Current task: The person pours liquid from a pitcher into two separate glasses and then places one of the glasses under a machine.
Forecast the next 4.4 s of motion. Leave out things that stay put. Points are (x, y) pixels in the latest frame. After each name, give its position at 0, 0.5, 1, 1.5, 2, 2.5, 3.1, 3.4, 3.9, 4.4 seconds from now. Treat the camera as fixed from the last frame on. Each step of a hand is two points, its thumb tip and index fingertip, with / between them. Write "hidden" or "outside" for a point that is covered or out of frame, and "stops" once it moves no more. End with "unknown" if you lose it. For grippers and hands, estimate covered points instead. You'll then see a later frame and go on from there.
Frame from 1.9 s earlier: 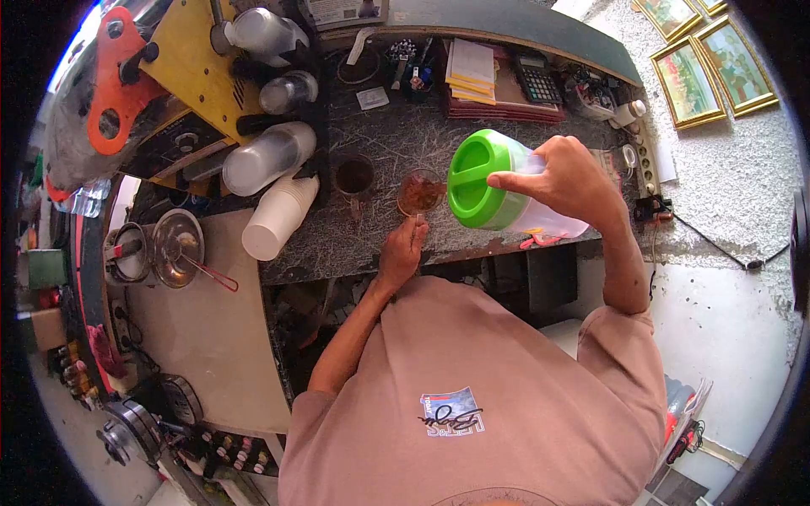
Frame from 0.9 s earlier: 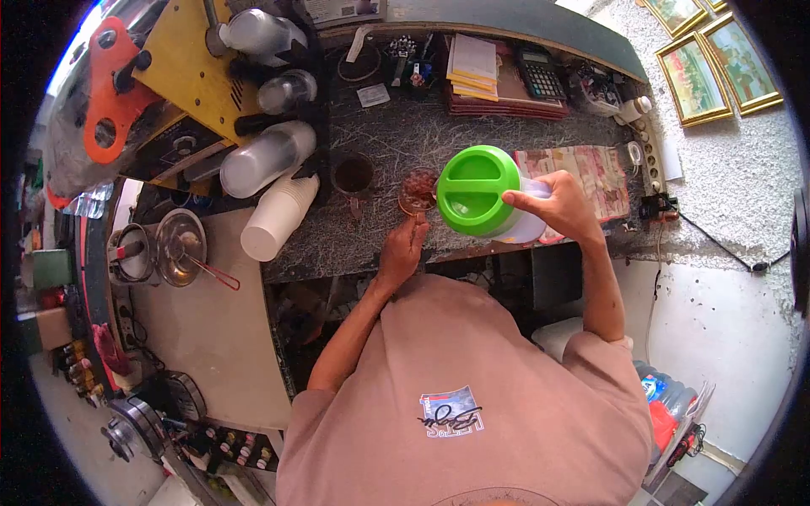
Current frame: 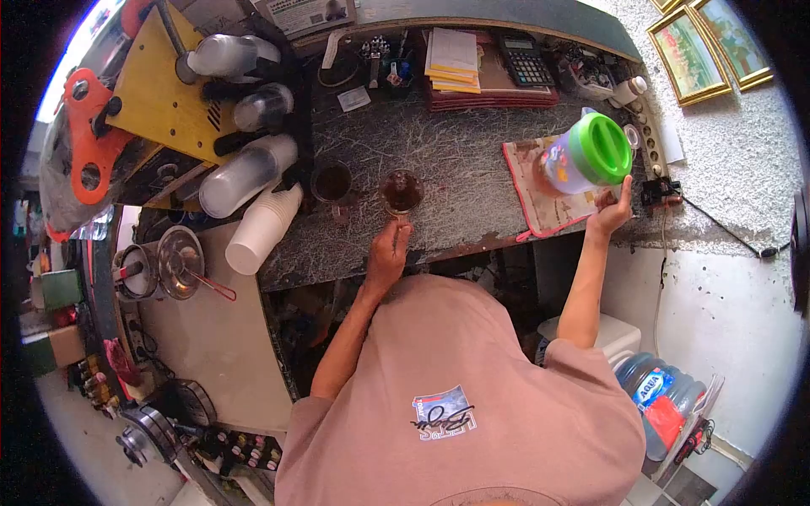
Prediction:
clear glass mug: (401, 194) (401, 194) (401, 194) (399, 200) (349, 277) (254, 363) (222, 415) (221, 424) (219, 429) (218, 431)
left hand: (406, 228)/(408, 223) (408, 228)/(406, 224) (421, 218)/(374, 192) (424, 211)/(375, 182) (376, 282)/(318, 262) (268, 363)/(226, 363) (227, 409)/(206, 420) (224, 418)/(208, 431) (220, 423)/(207, 435) (220, 424)/(207, 436)
right hand: (631, 177)/(618, 182) (633, 184)/(617, 185) (434, 206)/(439, 170) (397, 221)/(399, 182) (360, 286)/(346, 248) (274, 366)/(245, 340) (242, 413)/(212, 400) (238, 420)/(212, 411) (235, 425)/(211, 419) (233, 426)/(212, 419)

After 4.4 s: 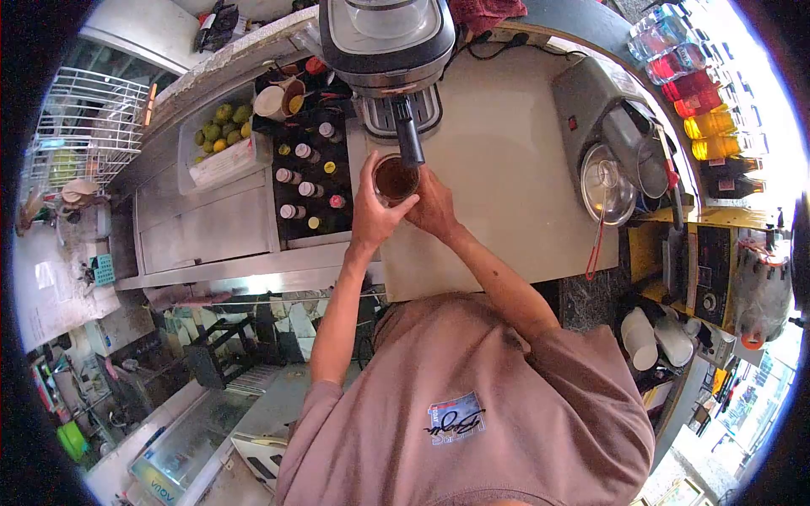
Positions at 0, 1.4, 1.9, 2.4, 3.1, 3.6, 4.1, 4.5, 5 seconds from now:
left hand: (415, 195)/(380, 152) (384, 189)/(384, 176) (379, 180)/(381, 171) (382, 182)/(370, 163) (489, 273)/(494, 265) (569, 332)/(571, 324) (603, 378)/(622, 343) (606, 365)/(629, 342) (597, 367)/(619, 350)
right hand: (394, 198)/(407, 163) (390, 198)/(416, 161) (386, 185)/(411, 162) (391, 193)/(420, 158) (508, 288)/(516, 272) (570, 354)/(572, 351) (610, 363)/(632, 355) (611, 359)/(628, 351) (602, 365)/(621, 359)

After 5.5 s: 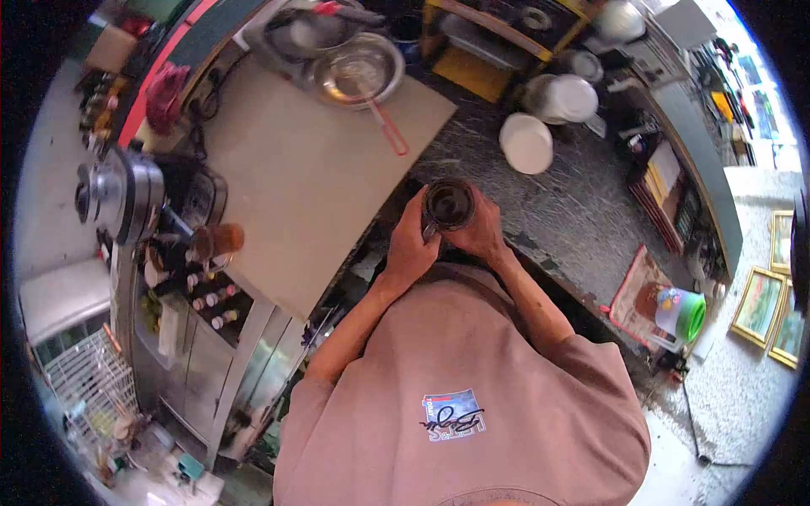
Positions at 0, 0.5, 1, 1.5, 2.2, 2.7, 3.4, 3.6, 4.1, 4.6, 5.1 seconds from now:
clear glass mug: (448, 206) (312, 220) (268, 261) (261, 262) (262, 262) (261, 262) (257, 260) (255, 260) (252, 261) stops
left hand: (435, 227)/(426, 186) (306, 247)/(277, 222) (268, 280)/(243, 269) (265, 283)/(239, 271) (271, 287)/(248, 274) (260, 279)/(245, 271) (253, 272)/(242, 263) (255, 274)/(243, 265) (256, 278)/(243, 267) (268, 299)/(257, 301) (339, 233)/(335, 236)
right hand: (435, 221)/(452, 181) (294, 242)/(292, 204) (262, 279)/(247, 253) (257, 285)/(240, 254) (258, 286)/(242, 258) (259, 287)/(240, 247) (257, 277)/(245, 245) (253, 279)/(241, 246) (258, 279)/(243, 244) (279, 268)/(263, 233) (371, 219)/(369, 205)

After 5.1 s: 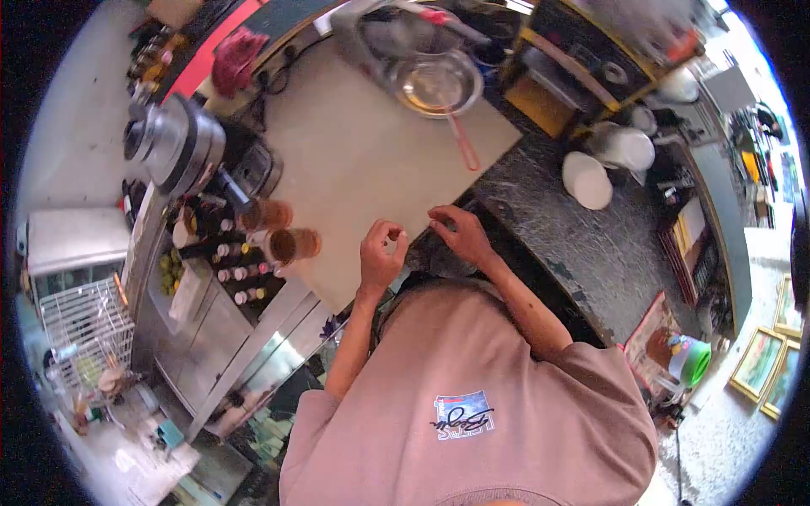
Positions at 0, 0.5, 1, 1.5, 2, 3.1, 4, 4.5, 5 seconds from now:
plastic pitcher with green lid: (683, 357) (683, 357) (683, 357) (683, 357) (683, 357) (683, 357) (682, 314) (678, 299) (681, 296)
clear glass mug: hidden hidden (704, 391) (672, 393) (655, 411) (646, 266) (637, 259) stops
left hand: (403, 232)/(398, 234) (556, 262)/(553, 258) (628, 297)/(629, 294) (628, 298)/(628, 295) (623, 310)/(624, 308) (643, 279)/(664, 250) (643, 303)/(669, 274) (634, 325)/(664, 291) (626, 289)/(629, 269)
right hand: (432, 225)/(431, 211) (593, 260)/(594, 253) (687, 376)/(691, 375) (681, 383)/(686, 396) (657, 402)/(664, 412) (686, 386)/(679, 389) (695, 333)/(687, 337) (690, 311)/(683, 317) (693, 303)/(687, 309)

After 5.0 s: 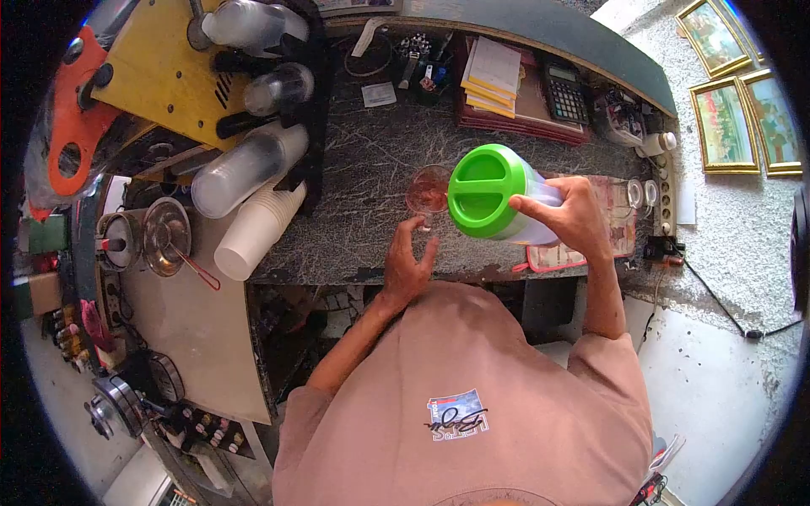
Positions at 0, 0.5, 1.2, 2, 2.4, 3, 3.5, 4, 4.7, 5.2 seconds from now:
plastic pitcher with green lid: (502, 196) (505, 195) (509, 193) (507, 192) (506, 192) (500, 199) (531, 196) (584, 176) stops
clear glass mug: (429, 192) (429, 192) (429, 192) (429, 192) (429, 192) (429, 192) (429, 192) (429, 192) (429, 192) (377, 172)
left hand: (435, 241)/(421, 218) (428, 232)/(424, 223) (428, 232)/(426, 224) (429, 233)/(426, 225) (429, 232)/(424, 224) (428, 232)/(424, 224) (428, 231)/(422, 224) (429, 230)/(426, 223) (451, 213)/(412, 168) (398, 190)/(363, 147)
right hand: (515, 201)/(529, 202) (513, 201)/(531, 200) (512, 199)/(535, 201) (508, 198)/(533, 200) (507, 199)/(531, 199) (519, 209)/(531, 212) (581, 213)/(576, 235) (623, 208)/(605, 212) (490, 211)/(509, 195) (377, 192)/(389, 156)

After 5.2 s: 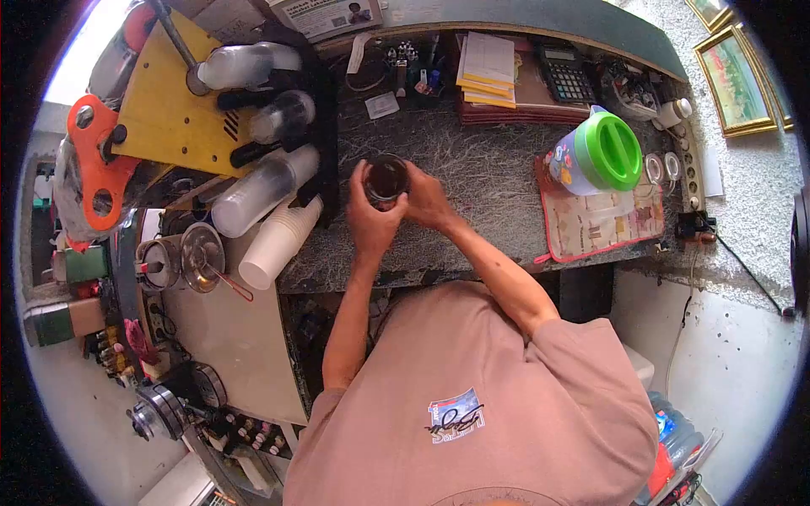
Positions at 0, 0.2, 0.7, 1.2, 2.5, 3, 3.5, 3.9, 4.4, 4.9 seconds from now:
plastic pitcher with green lid: (594, 156) (594, 156) (594, 156) (594, 156) (594, 156) (594, 156) (589, 152) (537, 186) (510, 195) (501, 190)
clear glass mug: (383, 180) (355, 176) (350, 174) stops
clear glass mug: (649, 171) (649, 171) (649, 171) (649, 171) (477, 232) (443, 196) stops
left hand: (403, 195)/(364, 159) (375, 186)/(334, 157) (371, 188)/(327, 165) (417, 249)/(415, 234) (495, 249)/(456, 197) (462, 206)/(420, 164) (459, 206)/(418, 166) (499, 256)/(496, 210) (475, 274)/(465, 228) (469, 271)/(454, 225)
right hand: (386, 199)/(394, 163) (360, 192)/(369, 155) (362, 194)/(368, 150) (644, 220)/(642, 218) (517, 229)/(494, 219) (627, 215)/(643, 217) (626, 179)/(618, 203) (576, 188)/(577, 200) (520, 203)/(536, 195) (498, 197)/(521, 189)

